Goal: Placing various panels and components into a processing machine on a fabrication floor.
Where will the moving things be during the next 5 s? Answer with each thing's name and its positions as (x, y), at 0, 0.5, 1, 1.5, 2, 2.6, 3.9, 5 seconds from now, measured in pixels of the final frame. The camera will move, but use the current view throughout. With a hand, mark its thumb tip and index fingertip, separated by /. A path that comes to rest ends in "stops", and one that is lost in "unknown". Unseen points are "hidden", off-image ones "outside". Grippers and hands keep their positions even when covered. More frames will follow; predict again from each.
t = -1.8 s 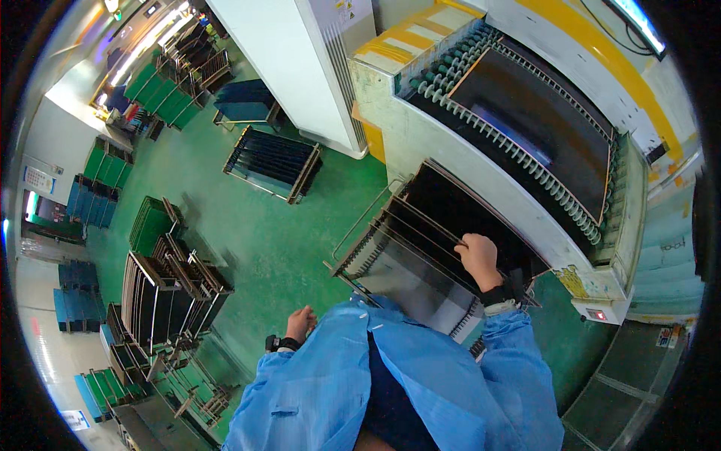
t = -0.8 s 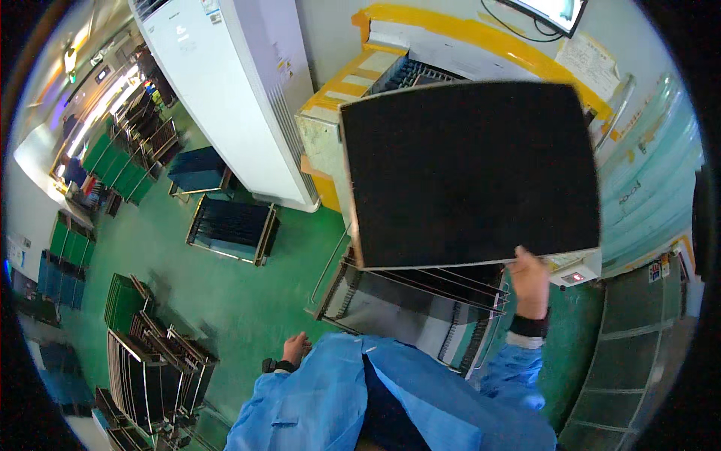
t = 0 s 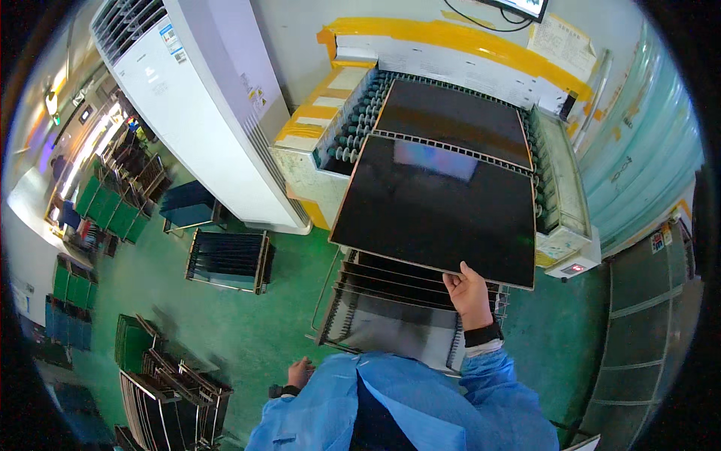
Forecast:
black copper-edged panel: (437, 207) (445, 193) (449, 182) (448, 177) (451, 174) (447, 113) stops
black copper-edged panel: hidden hidden hidden hidden hidden (422, 263) (411, 280) (502, 185)
left hand: (305, 357)/(310, 362) (306, 360)/(310, 365) (304, 363)/(310, 368) (307, 368)/(310, 372) (308, 374)/(311, 377) (307, 378)/(312, 381) (312, 378)/(317, 381) (314, 347)/(319, 353)
right hand: (465, 263)/(462, 265) (466, 253)/(461, 253) (468, 241)/(464, 244) (470, 234)/(467, 237) (473, 222)/(469, 224) (427, 249)/(431, 239) (415, 282)/(420, 280) (551, 261)/(555, 252)

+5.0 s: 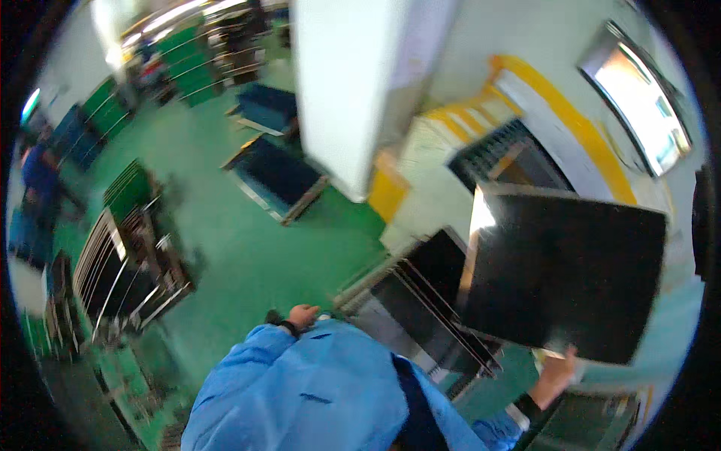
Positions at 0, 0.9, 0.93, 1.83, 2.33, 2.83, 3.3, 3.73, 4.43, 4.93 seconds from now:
black copper-edged panel: (558, 273) (513, 271) (514, 270) (518, 254) (524, 247) (529, 243) (528, 237) (560, 209) stops
left hand: (314, 308)/(312, 316) (309, 308)/(307, 313) (309, 309)/(306, 313) (306, 313)/(305, 319) (300, 316)/(299, 322) (299, 317)/(298, 323) (295, 321)/(296, 327) stops
right hand: (559, 351)/(565, 347) (493, 332)/(488, 330) (493, 330)/(488, 328) (514, 309)/(508, 305) (516, 302)/(510, 300) (520, 293)/(515, 290) (522, 286)/(516, 284) (478, 284)/(485, 277) (446, 299)/(445, 295) (455, 308)/(458, 309)

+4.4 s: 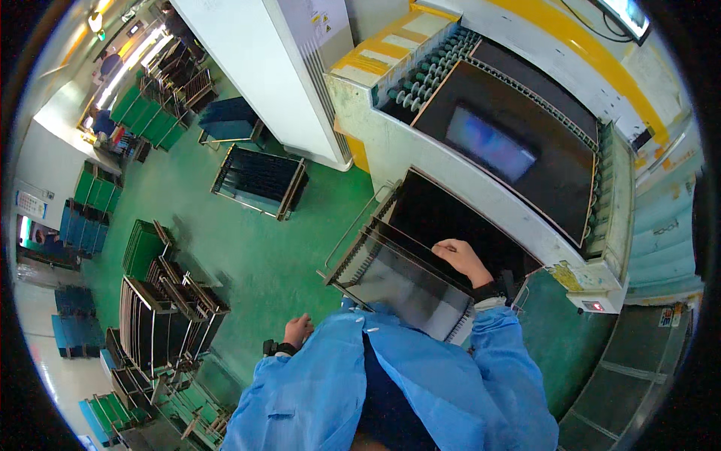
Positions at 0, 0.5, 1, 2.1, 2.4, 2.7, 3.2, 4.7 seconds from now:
black copper-edged panel: (434, 257) (439, 259) (544, 182) (480, 220) (481, 209) (484, 202) (496, 192) (506, 164)
left hand: (306, 315)/(310, 321) (308, 311)/(312, 315) (316, 299)/(319, 303) (322, 291)/(322, 296) (317, 291)/(319, 296) (314, 293)/(315, 298) (312, 296)/(314, 300) (308, 307)/(311, 313)
right hand: (438, 251)/(439, 246) (449, 259)/(455, 258) (586, 264)/(600, 248) (486, 293)/(483, 286) (483, 279)/(473, 277) (489, 268)/(478, 266) (501, 255)/(491, 254) (517, 219)/(509, 221)

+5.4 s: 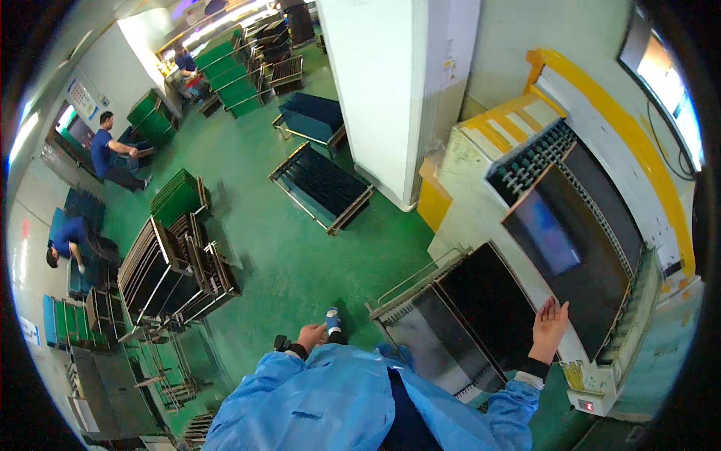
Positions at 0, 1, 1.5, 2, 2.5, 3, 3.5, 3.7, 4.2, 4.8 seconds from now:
metal rack of dark blue panels: (321, 187) (321, 187) (321, 187) (321, 187) (321, 187) (321, 187) (317, 190) (314, 190) (316, 203) (340, 247)
left hand: (325, 325)/(326, 331) (260, 267)/(265, 274) (254, 220)/(257, 227) (245, 213)/(245, 221) (246, 187)/(245, 191) (263, 206)/(266, 202) (265, 209)/(266, 206) (265, 215)/(266, 212) (284, 206)/(285, 221) (313, 232)/(313, 233)
right hand: (568, 303)/(555, 301) (371, 208)/(365, 210) (362, 196)/(360, 201) (366, 213)/(369, 213) (333, 234)/(331, 243) (345, 229)/(350, 241) (349, 227)/(347, 235) (340, 229)/(335, 235) (331, 232)/(324, 236) (307, 303)/(301, 303)

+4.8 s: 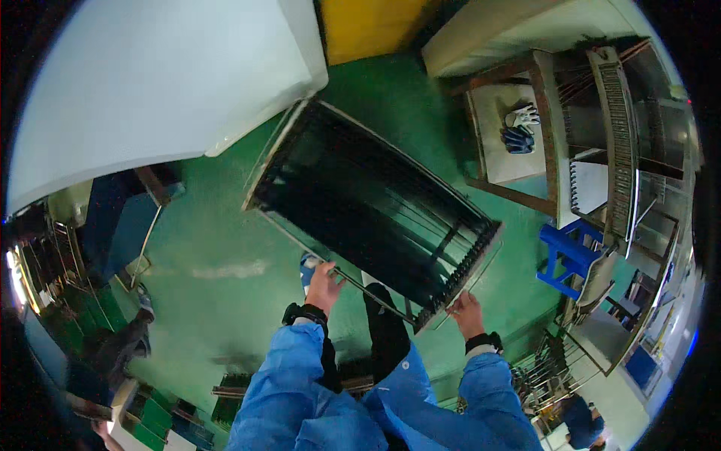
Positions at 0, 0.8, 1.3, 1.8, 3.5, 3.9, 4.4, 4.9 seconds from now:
metal rack of dark blue panels: (372, 214) (409, 190) stops
left hand: (329, 263)/(330, 262) (355, 254)/(354, 238) (278, 301)/(281, 297) (219, 353)/(226, 347) (90, 304)/(96, 303) (84, 293)/(95, 292) (96, 277)/(107, 273) (95, 273)/(104, 271)
right hand: (465, 290)/(460, 299) (431, 320)/(426, 322) (399, 331)/(396, 331) (390, 320)/(390, 322) (142, 196)/(143, 195) (139, 185)/(146, 192) (131, 167)/(147, 168) (130, 171)/(141, 173)

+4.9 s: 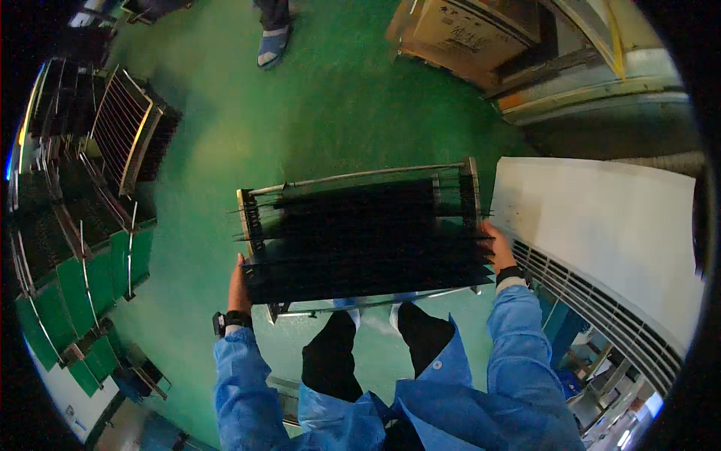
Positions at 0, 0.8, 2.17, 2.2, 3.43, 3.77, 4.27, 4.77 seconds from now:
metal rack of dark blue panels: (363, 242) (444, 371) (588, 359) (591, 357) stops
left hand: (237, 257)/(256, 259) (262, 336)/(285, 347) (638, 309)/(624, 303) (640, 308)/(626, 300) (561, 396)/(556, 393) (568, 404)/(563, 401) (561, 388)/(556, 388) (578, 383)/(576, 383)
right hand: (487, 225)/(480, 228) (533, 374)/(524, 376) (545, 408)/(541, 405) (548, 406)/(544, 403) (519, 428)/(515, 425) (537, 426)/(533, 423) (582, 412)/(579, 410) (627, 378)/(628, 374)

